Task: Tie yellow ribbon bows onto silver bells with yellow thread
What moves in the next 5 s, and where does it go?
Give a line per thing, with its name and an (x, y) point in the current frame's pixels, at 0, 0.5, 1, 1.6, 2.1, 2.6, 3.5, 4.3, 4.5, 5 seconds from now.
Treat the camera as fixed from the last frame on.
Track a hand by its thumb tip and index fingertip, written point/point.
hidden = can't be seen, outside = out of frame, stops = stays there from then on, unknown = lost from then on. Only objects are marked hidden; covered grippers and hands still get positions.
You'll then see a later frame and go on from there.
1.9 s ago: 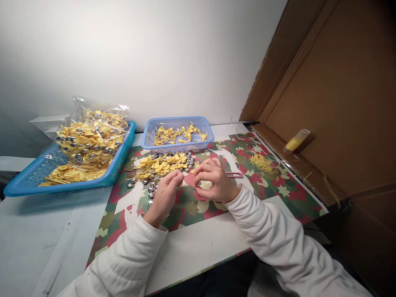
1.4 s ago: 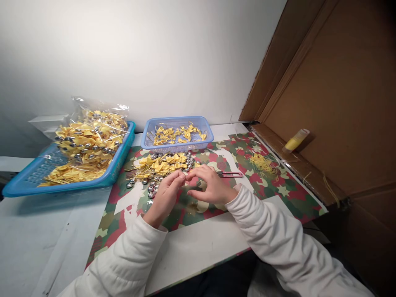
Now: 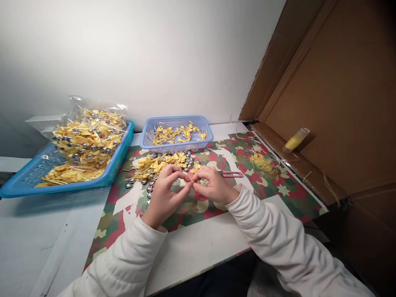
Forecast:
needle with yellow thread: (192, 181) (191, 179) (191, 179) (192, 178) (192, 178) (193, 177) (191, 175) (190, 174) (189, 177) (190, 177)
left hand: (190, 181)/(189, 183) (189, 179)/(188, 183) (189, 178)/(188, 183) (189, 178)/(188, 183) (189, 178)/(188, 183) (189, 177)/(187, 183) (190, 177)/(186, 192) (185, 176)/(181, 188) (190, 178)/(185, 192) (182, 176)/(178, 188)
right hand: (192, 184)/(194, 189) (193, 182)/(195, 181) (192, 180)/(195, 182) (193, 179)/(196, 181) (192, 180)/(195, 182) (196, 176)/(197, 178) (193, 176)/(191, 171) (199, 174)/(194, 173) (191, 180)/(191, 183) (200, 182)/(203, 187)

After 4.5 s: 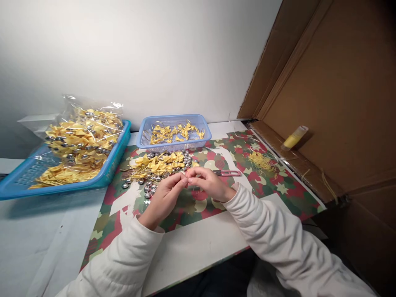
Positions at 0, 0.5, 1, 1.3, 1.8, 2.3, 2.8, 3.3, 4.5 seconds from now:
needle with yellow thread: (187, 177) (188, 177) (188, 174) (185, 177) (189, 180) (184, 177) (186, 176) (191, 182) (191, 187)
left hand: (187, 178)/(183, 192) (180, 176)/(176, 188) (182, 178)/(179, 190) (184, 177)/(181, 190) (183, 179)/(173, 192) (181, 176)/(178, 188) (182, 176)/(179, 187) (177, 176)/(171, 187) (189, 177)/(188, 191)
right hand: (189, 180)/(189, 182) (198, 181)/(201, 187) (195, 179)/(191, 174) (188, 181)/(189, 190) (208, 169)/(208, 180) (191, 180)/(186, 179) (194, 178)/(196, 185) (208, 166)/(210, 173) (228, 178)/(230, 170)

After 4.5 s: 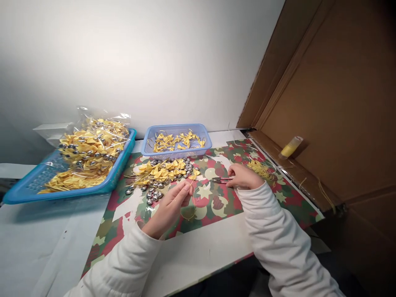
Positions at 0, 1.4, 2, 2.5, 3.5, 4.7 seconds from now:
pink thread snips: (223, 180) (195, 182) (208, 163) (209, 167) stops
needle with yellow thread: (192, 194) (189, 193) (189, 192) (188, 202) (210, 189) (216, 182)
left hand: (191, 184)/(189, 198) (187, 181)/(186, 195) (184, 178)/(183, 192) (164, 172)/(162, 191) (196, 194)/(194, 208) (206, 208)/(205, 224)
right hand: (228, 186)/(230, 178) (198, 180)/(204, 189) (209, 166)/(210, 168) (192, 184)/(195, 200) (220, 156)/(214, 152) (221, 152)/(225, 155)

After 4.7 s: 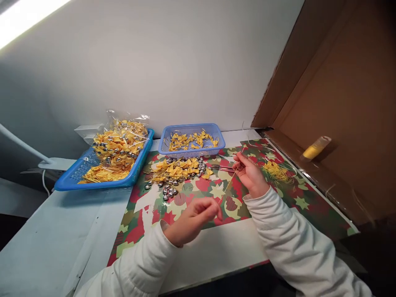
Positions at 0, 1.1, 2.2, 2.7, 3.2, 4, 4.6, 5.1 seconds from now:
needle with yellow thread: (230, 181) (225, 187) (211, 183) (209, 182) (207, 190) (207, 192) (207, 191) (204, 187)
yellow ribbon bow: (207, 174) (207, 174) (201, 186) (203, 186) (204, 183) (203, 184) stops
left hand: (221, 207)/(219, 223) (186, 184)/(190, 179) (203, 180)/(206, 180) (203, 186)/(200, 184) (200, 188)/(202, 178) (198, 189)/(200, 178) (199, 189)/(201, 178) (197, 185)/(198, 178)
right hand: (235, 152)/(239, 154) (222, 164)/(226, 180) (210, 177)/(203, 183) (211, 178)/(204, 185) (209, 189)/(215, 201) (210, 191)/(216, 203) (210, 190)/(214, 201) (206, 187)/(200, 191)

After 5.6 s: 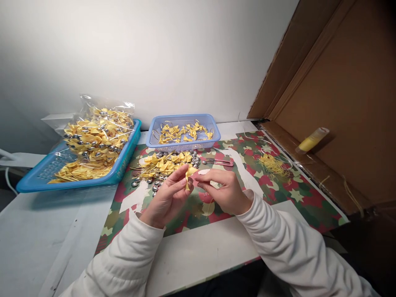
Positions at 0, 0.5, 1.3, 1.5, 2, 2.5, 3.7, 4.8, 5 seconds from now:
yellow ribbon bow: (189, 176) (193, 178) (193, 178) (194, 178) (194, 179) (195, 181) (198, 176) (194, 190) (192, 191)
left hand: (188, 180)/(185, 168) (189, 182)/(191, 170) (189, 182)/(191, 169) (188, 182)/(191, 169) (190, 183)/(193, 170) (193, 185)/(195, 171) (199, 183)/(199, 171) (204, 186)/(206, 175) (202, 184)/(203, 173)
right hand: (199, 183)/(193, 182) (203, 182)/(196, 185) (204, 182)/(195, 186) (204, 182)/(197, 186) (205, 182)/(197, 187) (201, 183)/(196, 188) (198, 179)/(196, 183) (196, 183)/(195, 166) (195, 183)/(193, 178)

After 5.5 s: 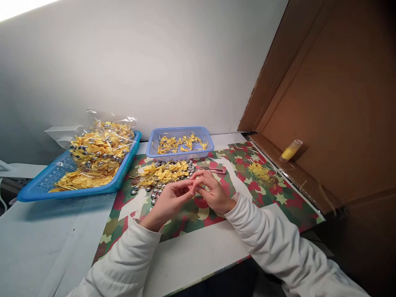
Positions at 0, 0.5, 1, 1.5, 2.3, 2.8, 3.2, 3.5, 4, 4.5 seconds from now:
needle with yellow thread: (194, 186) (229, 167) (263, 154) (207, 168) (189, 188) (191, 187) (192, 186) (192, 182) (213, 171) (279, 166)
yellow ribbon bow: (194, 195) (197, 195) (196, 195) (194, 195) (194, 195) (194, 195) (194, 195) (194, 195) (196, 195) (190, 183)
silver bell: hidden hidden hidden hidden (186, 178) (189, 180) (191, 183) (197, 191) (206, 202) (196, 186)
left hand: (199, 192)/(201, 184) (196, 200)/(203, 191) (191, 199)/(203, 194) (187, 188)/(193, 183) (188, 178)/(183, 175) (189, 181)/(183, 177) (193, 183)/(190, 180) (192, 184)/(192, 186) (193, 195)/(191, 197) (191, 186)/(188, 186)
right hand: (194, 187)/(193, 192) (237, 159)/(236, 163) (263, 155)/(262, 156) (211, 167)/(212, 168) (191, 190)/(193, 192) (192, 190)/(194, 192) (192, 188)/(192, 190) (193, 186)/(191, 184) (216, 169)/(213, 173) (285, 160)/(284, 176)

